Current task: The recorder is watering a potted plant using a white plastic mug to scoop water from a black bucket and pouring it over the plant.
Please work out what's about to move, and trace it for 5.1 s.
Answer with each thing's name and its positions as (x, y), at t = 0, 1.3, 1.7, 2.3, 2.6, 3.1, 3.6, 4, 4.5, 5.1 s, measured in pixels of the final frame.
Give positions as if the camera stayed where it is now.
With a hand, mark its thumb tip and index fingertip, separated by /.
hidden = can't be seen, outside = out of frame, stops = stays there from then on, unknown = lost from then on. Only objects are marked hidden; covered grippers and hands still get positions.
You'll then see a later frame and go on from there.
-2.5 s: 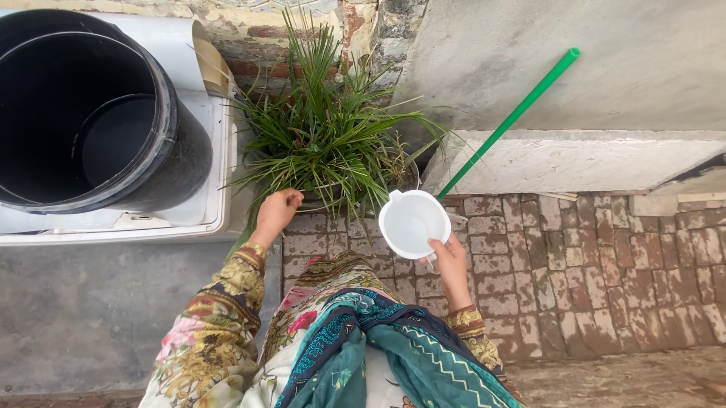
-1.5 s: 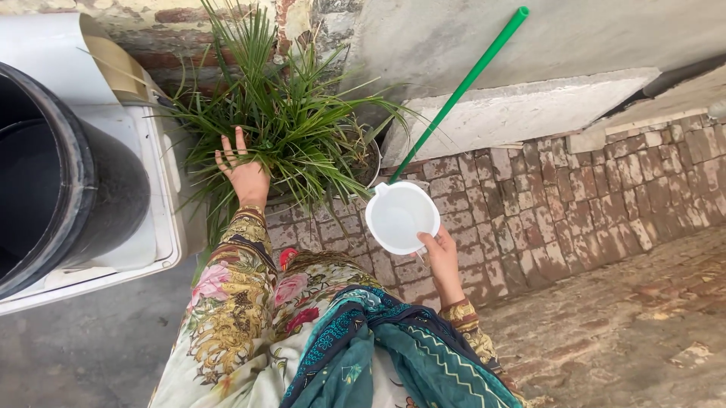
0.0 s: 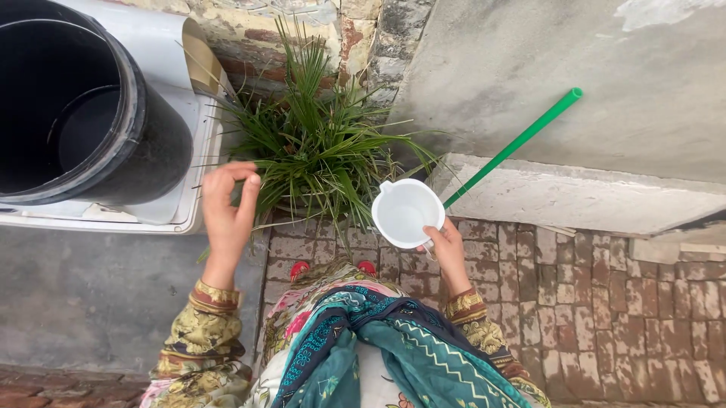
white plastic mug: (408, 213) (432, 223) (438, 225) (438, 236) (439, 238) (436, 235) (439, 236) (441, 238) stops
left hand: (258, 178)/(253, 177) (322, 166)/(323, 168) (312, 167)/(316, 165) (310, 167)/(316, 167) (317, 169)/(315, 168) (337, 149)/(337, 145) (304, 227)/(305, 227) (336, 223)/(326, 215) (329, 168)/(337, 164) (308, 243)/(314, 239)
right hand: (426, 228)/(425, 214) (449, 239)/(448, 224) (455, 243)/(454, 230) (453, 255)/(454, 241) (454, 255)/(455, 242) (452, 253)/(453, 238) (454, 253)/(453, 241) (457, 255)/(457, 240) stops

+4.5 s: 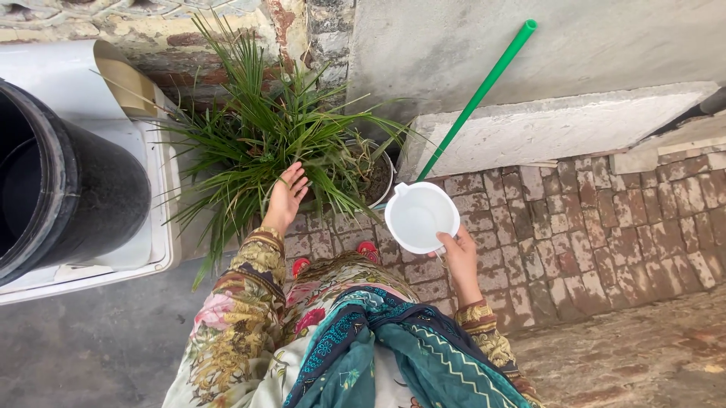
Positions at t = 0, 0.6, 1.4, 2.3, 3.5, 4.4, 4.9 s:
white plastic mug: (422, 218) (421, 215) (426, 210) (435, 196) (315, 193) (316, 208) (316, 211)
left hand: (291, 170)/(299, 163) (291, 248)/(297, 243) (296, 185)/(300, 182) (266, 147)/(283, 151) (299, 212)/(297, 220) (302, 229)/(289, 233) (305, 231)/(303, 234)
right hand: (440, 233)/(438, 220) (440, 229)/(438, 216) (445, 226)/(442, 212) (452, 213)/(451, 198) (332, 185)/(333, 153) (334, 186)/(334, 171) (326, 189)/(322, 158)

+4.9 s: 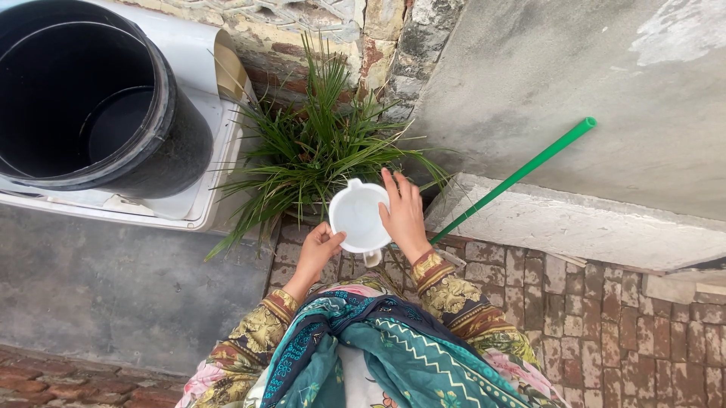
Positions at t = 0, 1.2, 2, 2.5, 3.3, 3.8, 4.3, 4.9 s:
white plastic mug: (362, 218) (365, 234) (357, 229) (352, 228) (352, 228) (354, 230) (358, 229) (349, 226)
left hand: (343, 234)/(340, 236) (344, 245)/(338, 248) (335, 240)/(325, 246) (331, 240)/(319, 247) (331, 238)/(320, 245) (334, 240)/(325, 246) (337, 241)/(328, 247) (329, 238)/(320, 243)
right hand: (379, 200)/(385, 173) (352, 243)/(354, 241) (363, 167)/(373, 173) (363, 70)/(371, 87) (386, 75)/(378, 74) (348, 225)/(344, 220) (347, 244)/(353, 240) (352, 207)/(346, 203)

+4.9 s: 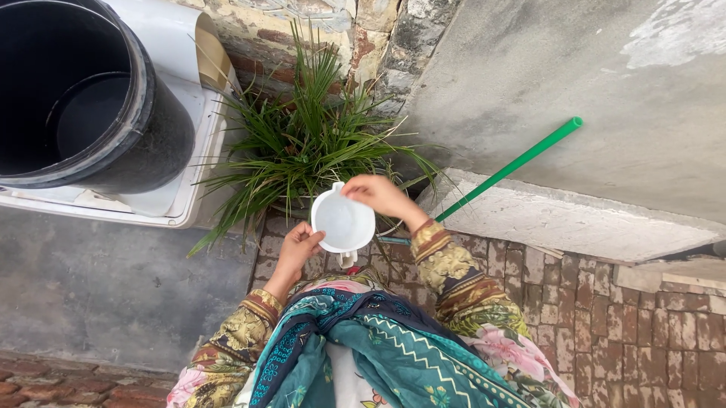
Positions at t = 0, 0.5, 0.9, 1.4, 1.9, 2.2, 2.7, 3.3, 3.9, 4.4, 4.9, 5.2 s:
white plastic mug: (343, 221) (330, 211) (328, 210) (334, 215) (346, 224) (338, 219) (330, 210) (333, 213) (348, 220) (337, 217) (331, 211) (330, 212)
left hand: (322, 233)/(313, 238) (310, 225)/(301, 235) (307, 226)/(300, 235) (315, 229)/(308, 237) (327, 236)/(319, 242) (319, 232)/(310, 238) (310, 225)/(302, 234) (313, 228)/(305, 236) (328, 234)/(317, 241) (317, 230)/(309, 236) (311, 226)/(303, 235) (310, 226)/(303, 235)
right hand: (347, 202)/(341, 198) (391, 170)/(383, 165) (396, 172)/(390, 167) (351, 196)/(349, 193) (332, 235)/(333, 235) (346, 208)/(340, 206) (393, 175)/(387, 170) (387, 181)/(380, 174) (329, 233)/(325, 229) (349, 204)/(340, 203) (387, 175)/(380, 170) (392, 172)/(386, 166)

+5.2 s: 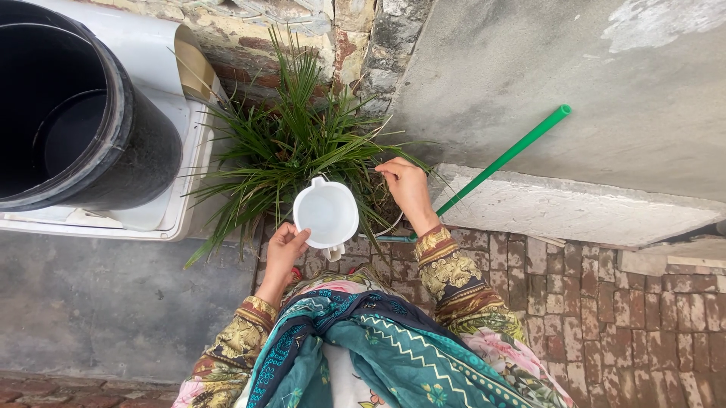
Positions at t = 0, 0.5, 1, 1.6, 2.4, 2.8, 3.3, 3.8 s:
right hand: (384, 171)/(378, 166) (383, 180)/(383, 172) (384, 177)/(386, 175) (336, 231)/(330, 226) (352, 196)/(347, 193) (381, 179)/(374, 175) (386, 180)/(379, 175) (371, 191)/(367, 183)

